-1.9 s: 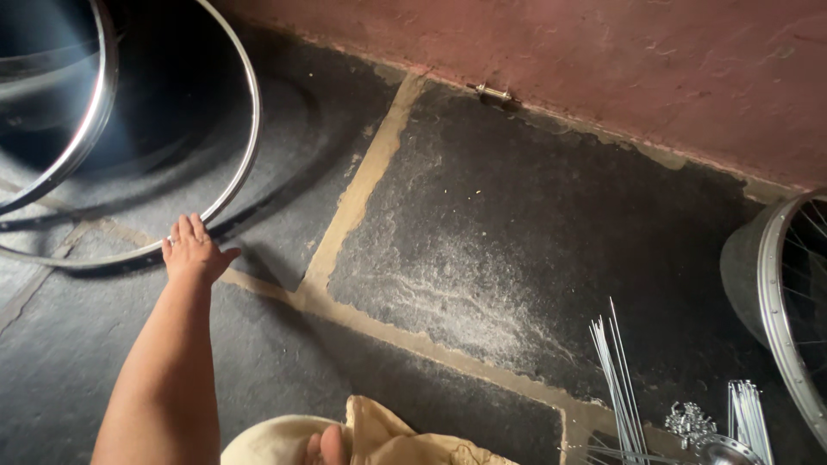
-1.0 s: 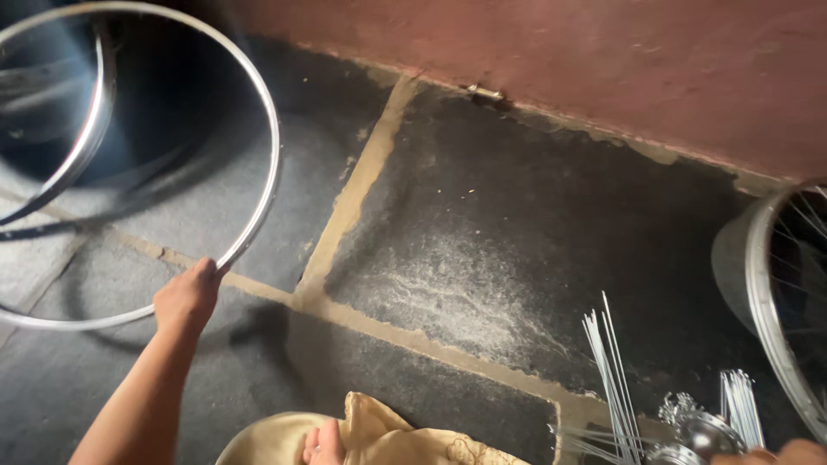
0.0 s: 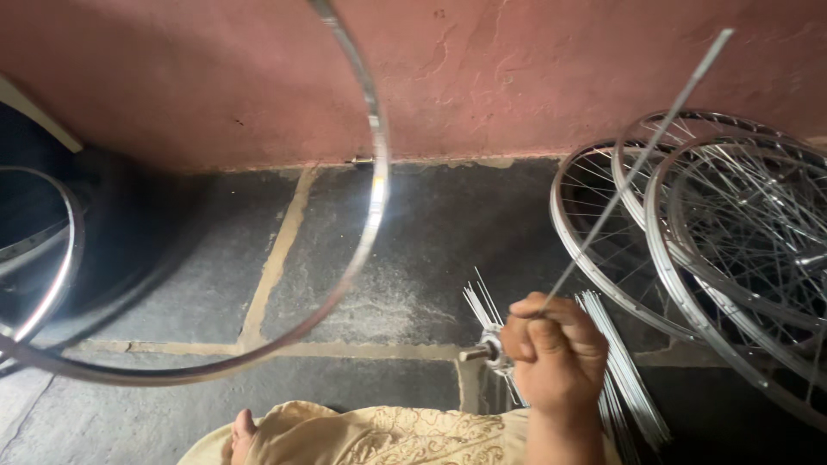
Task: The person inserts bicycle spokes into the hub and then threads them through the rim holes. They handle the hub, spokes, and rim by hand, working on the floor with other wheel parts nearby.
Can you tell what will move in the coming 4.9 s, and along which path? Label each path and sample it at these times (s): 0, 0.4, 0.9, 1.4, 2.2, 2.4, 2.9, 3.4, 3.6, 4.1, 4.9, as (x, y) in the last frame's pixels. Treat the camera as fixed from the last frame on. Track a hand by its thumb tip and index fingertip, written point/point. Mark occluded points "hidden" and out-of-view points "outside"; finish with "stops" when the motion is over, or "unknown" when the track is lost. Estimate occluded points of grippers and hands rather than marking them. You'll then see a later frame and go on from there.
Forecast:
silver bicycle rim: (168, 161) (269, 204) (308, 259) (318, 282) (292, 280) (283, 295) (258, 269) (237, 259) (259, 270) (323, 280) (274, 275)
metal wheel hub with spokes: (494, 350) (482, 348) (475, 339) (462, 357) hidden hidden hidden (519, 409) hidden hidden hidden
left hand: (279, 394)/(245, 378) (187, 138)/(169, 144) (258, 208)/(233, 186) (262, 169)/(240, 130) (344, 438)/(311, 354) (324, 397)/(277, 276) (322, 412)/(309, 306) (312, 445)/(295, 360) outside/(317, 383) (364, 464)/(376, 410) (311, 165)/(267, 101)
right hand: (538, 324)/(522, 311) (517, 325)/(494, 312) (491, 306)/(475, 295) (473, 327)/(460, 312) (499, 362)/(490, 341) (493, 358)/(486, 335) (518, 362)/(511, 342) (472, 338)/(465, 321) (473, 328)/(468, 310) (470, 316)/(467, 297) (477, 325)/(470, 304)

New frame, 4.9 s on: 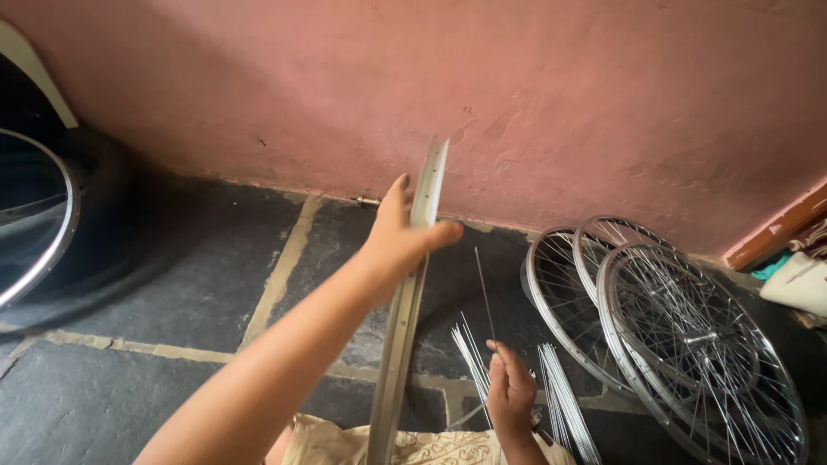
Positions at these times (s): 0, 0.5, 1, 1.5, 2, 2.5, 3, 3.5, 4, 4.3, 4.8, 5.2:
silver bicycle rim: (407, 304) (417, 308) (447, 315) (442, 316) (442, 317) (450, 315) (428, 297) (432, 274) (440, 269) (434, 279) (435, 305) (435, 306)
metal wheel hub with spokes: hidden hidden hidden hidden hidden hidden (437, 343) (446, 303) (457, 310) (441, 335) (434, 379) hidden
small silver spoke nipple: hidden hidden hidden hidden hidden hidden hidden hidden hidden (506, 336) (449, 237) (439, 240)
left hand: (452, 236)/(407, 180) (448, 290)/(452, 220) (457, 376)/(461, 278) (456, 376)/(451, 277) (456, 382)/(453, 284) (468, 336)/(475, 304) (435, 317)/(438, 287) (427, 275)/(426, 242) (442, 285)/(443, 254) (452, 299)/(450, 278) (457, 330)/(452, 311) (456, 332)/(451, 316)
right hand: (496, 359)/(492, 343) (488, 353)/(485, 339) (484, 360)/(478, 345) (479, 368)/(475, 353) (479, 371)/(476, 355) (456, 352)/(453, 334) (525, 339)/(521, 324) (518, 385)/(529, 383) (523, 380)/(527, 376) (505, 332)/(505, 325) (465, 246)/(455, 232) (444, 245)/(437, 231)

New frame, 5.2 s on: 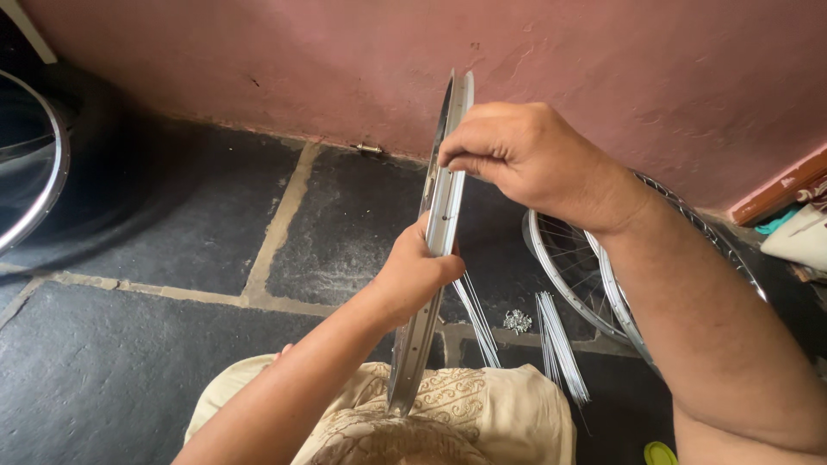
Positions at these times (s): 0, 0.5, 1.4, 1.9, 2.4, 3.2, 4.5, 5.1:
silver bicycle rim: (438, 240) (439, 241) (441, 242) (443, 240) (441, 235) (446, 225) (434, 237) (442, 220)
metal wheel hub with spokes: hidden hidden hidden hidden (440, 315) (446, 306) (452, 280) (425, 273)
small silver spoke nipple: (446, 164) (450, 162) (452, 173) (462, 178) (455, 183) (456, 189) (430, 123) hidden
left hand: (458, 265)/(453, 251) (461, 265)/(454, 250) (463, 269)/(456, 256) (463, 274)/(458, 260) (460, 275)/(456, 257) (460, 276)/(457, 262) (451, 236)/(463, 205) (460, 198)/(474, 181)
right hand: (450, 169)/(444, 155) (454, 165)/(446, 156) (454, 179)/(456, 168) (468, 182)/(452, 138) (457, 200)/(479, 133) (451, 198)/(483, 144) (419, 337)/(417, 324) (371, 284)/(378, 270)

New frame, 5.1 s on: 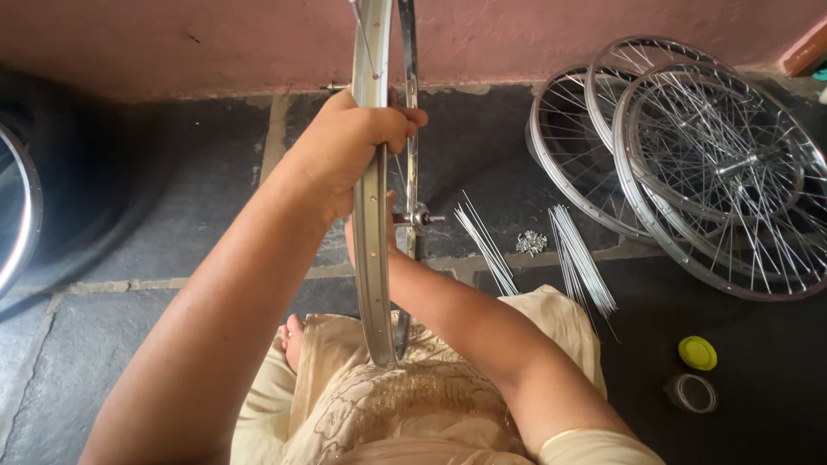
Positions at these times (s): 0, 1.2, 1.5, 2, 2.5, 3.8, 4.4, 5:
silver bicycle rim: (385, 168) (389, 171) (375, 176) (380, 175) (381, 202) (408, 192) (415, 185) (404, 182)
metal wheel hub with spokes: (412, 217) (408, 220) (423, 204) (430, 211) (441, 189) (448, 203) (452, 204) (442, 241)
small silver spoke nipple: hidden hidden hidden hidden (391, 40) (434, 19) (440, 18) (441, 18)
left hand: (397, 138)/(414, 111) (412, 134)/(419, 104) (387, 182)/(320, 98) (384, 319)/(376, 282) (394, 280)/(386, 219) (407, 308)/(392, 231) (410, 308)/(393, 232) (401, 283)/(405, 218)
right hand: (357, 240)/(362, 224) (353, 259)/(341, 249) (373, 239)/(361, 230) (392, 244)/(380, 236) (431, 214)/(420, 208) (444, 219)/(441, 210) (446, 216)/(444, 206) (417, 242)/(413, 235)

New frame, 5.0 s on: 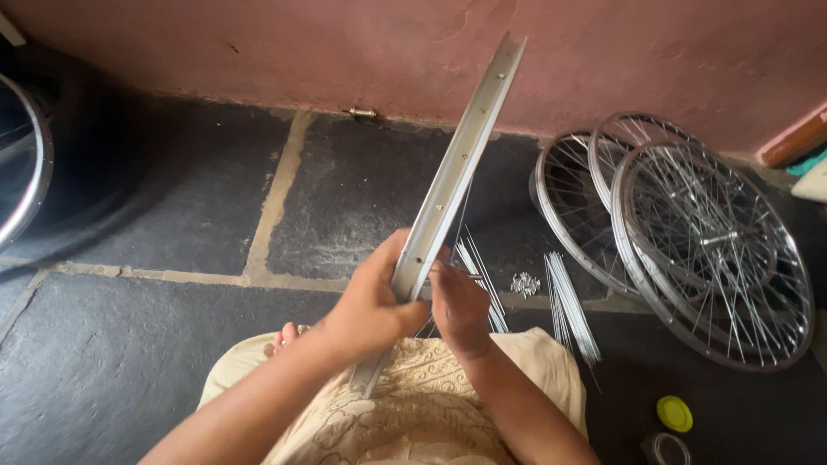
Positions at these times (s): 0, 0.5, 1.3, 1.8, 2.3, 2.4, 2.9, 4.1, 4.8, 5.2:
silver bicycle rim: (439, 213) (444, 205) (432, 177) (432, 177) (433, 169) (436, 170) (423, 188) (424, 200) (429, 200) (431, 201)
metal wheel hub with spokes: (459, 274) (462, 264) (454, 219) (450, 213) (449, 212) (447, 213) (426, 230) hidden hidden hidden
small silver spoke nipple: (500, 76) hidden hidden hidden hidden hidden (448, 77) (459, 57) (465, 61) (468, 63)
small silver spoke nipple: hidden hidden hidden hidden hidden hidden (464, 223) (408, 237) (410, 243) (411, 249)
left hand: (423, 308)/(434, 246) (417, 302)/(445, 250) (391, 263)/(413, 229) (394, 258)/(414, 217) (400, 256)/(418, 216) (403, 255)/(420, 214) (421, 262)/(423, 236) (433, 270)/(437, 233) (440, 275)/(438, 241) (436, 278)/(438, 243)
right hand: (434, 270)/(431, 264) (542, 263)/(543, 253) (511, 273)/(513, 274) (516, 276)/(519, 274) (520, 265)/(522, 263) (517, 256)/(520, 256) (473, 229)/(474, 221) (410, 241)/(430, 213) (402, 260)/(448, 206) (406, 262)/(450, 218)

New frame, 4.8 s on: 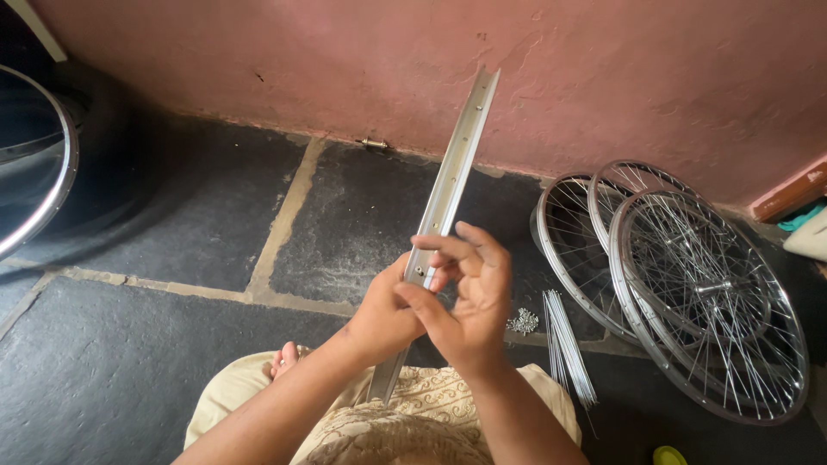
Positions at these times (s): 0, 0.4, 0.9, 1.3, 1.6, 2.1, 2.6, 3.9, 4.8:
silver bicycle rim: (437, 230) (439, 232) (432, 228) (438, 230) (441, 229) (432, 226) (431, 231) (432, 197) (439, 241)
metal wheel hub with spokes: hidden hidden hidden hidden hidden (441, 272) (441, 272) (435, 214) (454, 255)
small silver spoke nipple: (419, 270) (418, 275) (412, 275) (417, 280) (420, 283) (399, 269) (398, 276) (426, 182) (486, 117)
left hand: (443, 302)/(444, 270) (440, 306)/(443, 272) (434, 308)/(439, 274) (440, 310)/(442, 276) (442, 312)/(443, 276) (423, 311)/(431, 280) (419, 314)/(431, 284) (412, 315)/(410, 291) (426, 321)/(421, 272)
right hand: (409, 285)/(457, 237) (413, 288)/(458, 248) (414, 284)/(450, 255) (413, 292)/(462, 255) (413, 293)/(469, 256) (475, 271)/(493, 253) (427, 305)/(433, 289) (405, 332)/(406, 324) (434, 291)/(422, 275)

